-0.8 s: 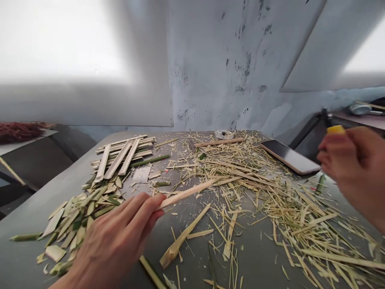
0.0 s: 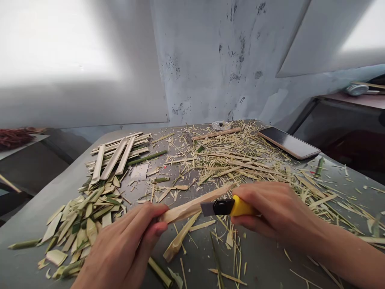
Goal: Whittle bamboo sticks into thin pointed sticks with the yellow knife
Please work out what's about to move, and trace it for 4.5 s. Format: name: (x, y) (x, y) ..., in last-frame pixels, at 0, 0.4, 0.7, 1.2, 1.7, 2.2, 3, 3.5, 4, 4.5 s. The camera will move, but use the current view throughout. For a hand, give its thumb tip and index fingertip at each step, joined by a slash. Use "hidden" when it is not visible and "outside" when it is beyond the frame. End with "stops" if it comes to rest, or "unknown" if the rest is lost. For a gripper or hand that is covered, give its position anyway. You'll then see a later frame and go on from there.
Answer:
yellow utility knife: (232, 207) (234, 196) (353, 112) (238, 199) (265, 165) (246, 174) (232, 168) (258, 186) (255, 190) (220, 140)
pale whittled bamboo stick: (189, 208) (188, 206) (190, 208) (186, 209) (186, 210) (149, 189) hidden hidden hidden hidden
green bamboo strip: (148, 157) (148, 157) (148, 157) (148, 157) (148, 157) (148, 157) hidden hidden hidden (187, 169)
left hand: (165, 221)/(166, 218) (167, 222)/(168, 225) (171, 226)/(171, 238) (171, 225)/(166, 242) (175, 222)/(166, 243) (158, 194)/(155, 197) (168, 168)/(165, 158) (181, 163)/(180, 153) (182, 163)/(181, 153) (189, 177)/(185, 171)
right hand: (234, 216)/(233, 203) (237, 199)/(244, 194) (332, 124)/(331, 140) (237, 206)/(246, 195) (267, 176)/(274, 176) (246, 183)/(249, 175) (240, 175)/(249, 171) (266, 187)/(273, 185) (264, 199)/(275, 193) (200, 152)/(205, 155)

